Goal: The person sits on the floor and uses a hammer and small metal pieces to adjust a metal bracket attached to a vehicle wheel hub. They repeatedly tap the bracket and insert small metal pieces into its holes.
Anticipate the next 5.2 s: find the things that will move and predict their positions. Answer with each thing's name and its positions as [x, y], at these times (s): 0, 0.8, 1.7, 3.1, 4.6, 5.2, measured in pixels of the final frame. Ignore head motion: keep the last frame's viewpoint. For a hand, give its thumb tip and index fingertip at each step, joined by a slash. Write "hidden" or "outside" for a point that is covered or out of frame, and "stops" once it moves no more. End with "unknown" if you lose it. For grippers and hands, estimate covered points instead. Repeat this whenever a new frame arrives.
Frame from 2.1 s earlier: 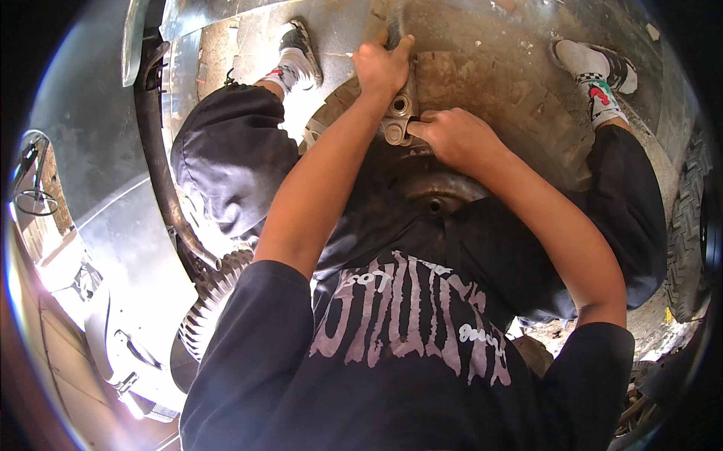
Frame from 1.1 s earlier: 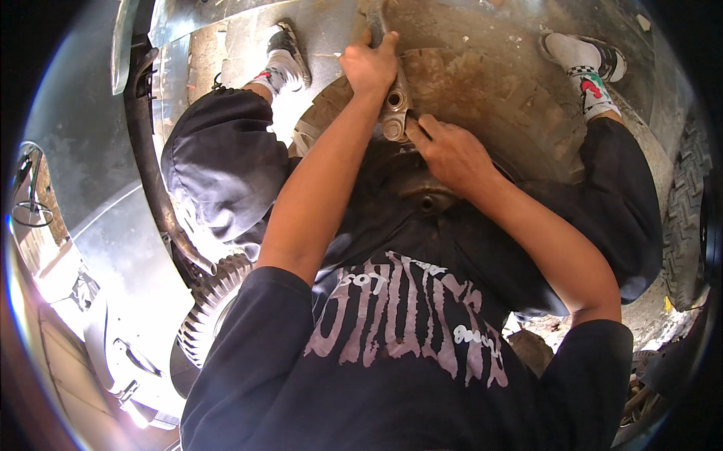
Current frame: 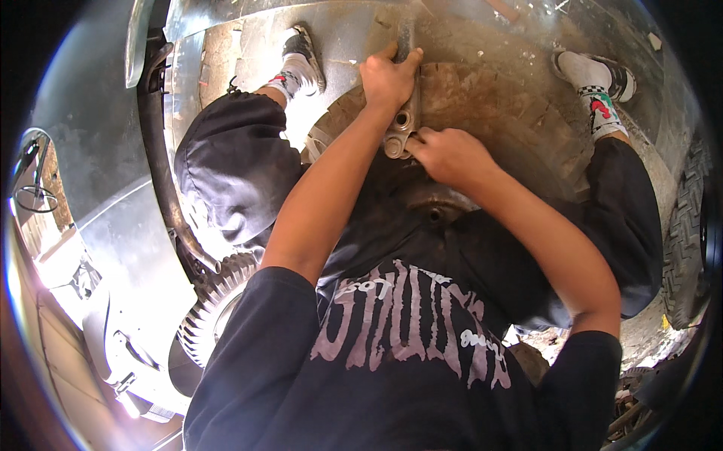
left hand: [423, 53]/[399, 50] [429, 59]/[400, 47] [434, 65]/[415, 52] [436, 63]/[413, 45] [427, 59]/[409, 52] [424, 57]/[405, 53]

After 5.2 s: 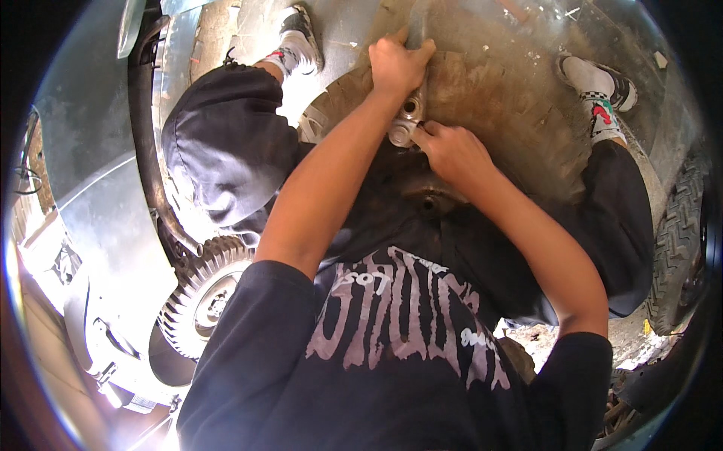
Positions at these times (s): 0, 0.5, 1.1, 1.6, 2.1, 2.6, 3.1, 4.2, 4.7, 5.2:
curved metal pedal arm: [418, 60] [416, 65] [415, 67] [414, 67] [412, 67] [392, 50] [372, 25] [332, 44] [300, 20] [312, 23]
small brown piece of sandpaper: [417, 131] [418, 133] [423, 131] [423, 132] [478, 97] [462, 73] [466, 76] [480, 64] [489, 59] [501, 53]
left hand: [431, 46]/[412, 41] [429, 47]/[409, 42] [428, 46]/[406, 46] [427, 43]/[404, 39] [417, 40]/[397, 21] [378, 14]/[391, 20] [346, 8]/[369, 2] [379, 33]/[377, 24] [322, 0]/outside [335, 6]/[354, 5]
right hand: [430, 145]/[417, 132] [433, 149]/[423, 139] [441, 147]/[428, 143] [440, 149]/[425, 136] [499, 119]/[481, 91] [484, 99]/[468, 68] [482, 95]/[472, 67] [497, 83]/[487, 50] [511, 65]/[501, 53] [526, 59]/[515, 57]

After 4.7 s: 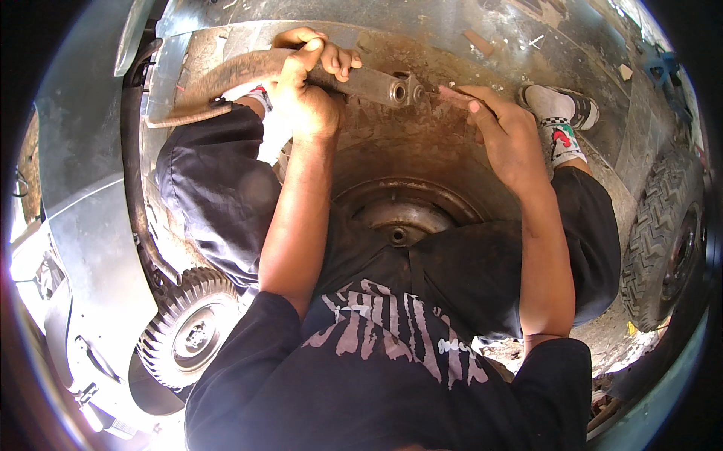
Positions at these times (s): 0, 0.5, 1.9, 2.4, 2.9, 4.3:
curved metal pedal arm: [288, 64] [298, 65] [312, 112] [337, 111] [350, 86] [351, 132]
small brown piece of sandpaper: [453, 97] [465, 90] [453, 84] [447, 95] hidden [466, 109]
left hand: [308, 47]/[314, 37] [318, 50]/[334, 49] [249, 93]/[264, 97] [274, 83]/[294, 89] [319, 67]/[319, 62] [309, 120]/[313, 133]
right hand: [472, 101]/[464, 90] [486, 94]/[478, 92] [473, 93]/[458, 81] [454, 97]/[454, 77] [460, 91]/[453, 107] [470, 97]/[475, 108]

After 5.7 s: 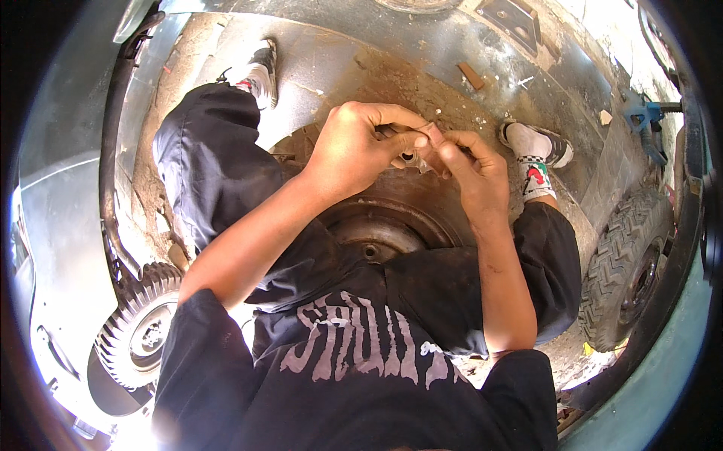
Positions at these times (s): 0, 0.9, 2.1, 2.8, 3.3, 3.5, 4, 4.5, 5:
small brown piece of sandpaper: [433, 138] [436, 150] [438, 150] [434, 147] [431, 147] [433, 149] [433, 149] [434, 155] [429, 149]
right hand: [441, 146]/[438, 141] [440, 152]/[449, 144] [446, 144]/[450, 131] [441, 150]/[444, 137] [454, 152]/[446, 137] [453, 154]/[444, 139] [443, 146]/[440, 136] [440, 153]/[442, 139] [435, 156]/[439, 143]

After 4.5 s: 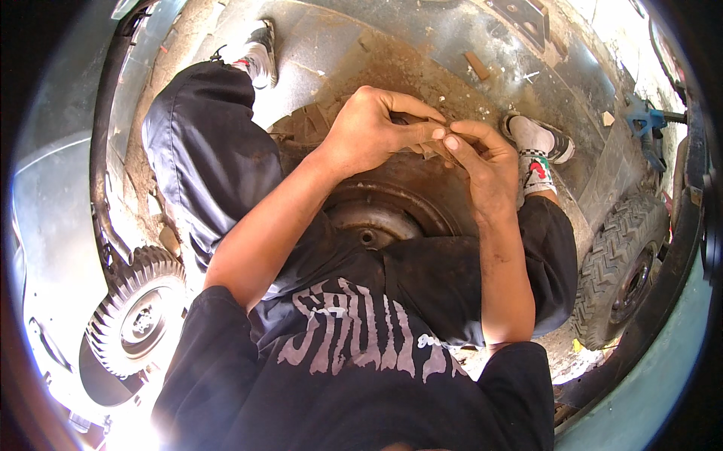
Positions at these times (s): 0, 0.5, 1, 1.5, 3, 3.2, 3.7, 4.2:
curved metal pedal arm: [300, 152] [300, 152] [300, 152] [300, 152] [300, 152] [300, 152] [319, 149] [319, 147]
left hand: [438, 133]/[438, 121] [431, 131]/[435, 120] [428, 139]/[434, 117] [432, 141]/[440, 108] [429, 135]/[431, 122] [426, 133]/[426, 120] [407, 162]/[410, 127] [412, 162]/[416, 126]
right hand: [447, 139]/[448, 126] [441, 142]/[445, 129] [443, 145]/[449, 135] [443, 146]/[453, 132] [435, 154]/[438, 135] [434, 144]/[441, 130] [442, 147]/[451, 145] [437, 133]/[444, 138]

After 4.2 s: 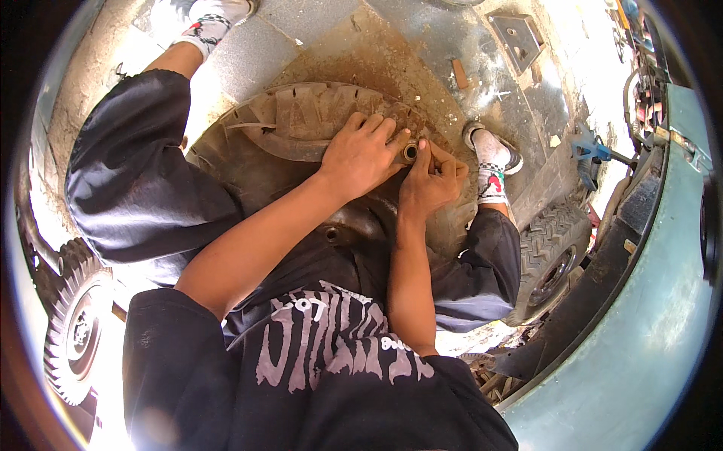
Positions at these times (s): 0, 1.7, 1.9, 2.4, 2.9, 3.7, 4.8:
curved metal pedal arm: [320, 150] [339, 153] stops
small brown piece of sandpaper: [433, 152] [436, 171] [439, 158] [436, 173] [437, 163] [437, 155] [431, 164]
left hand: [394, 168]/[407, 134] [409, 168]/[406, 137] stops
right hand: [425, 145]/[431, 151] [426, 165]/[430, 171] [433, 154]/[435, 159] [428, 167]/[433, 171] [431, 160]/[437, 165] [428, 152]/[437, 157] [420, 166]/[430, 170]

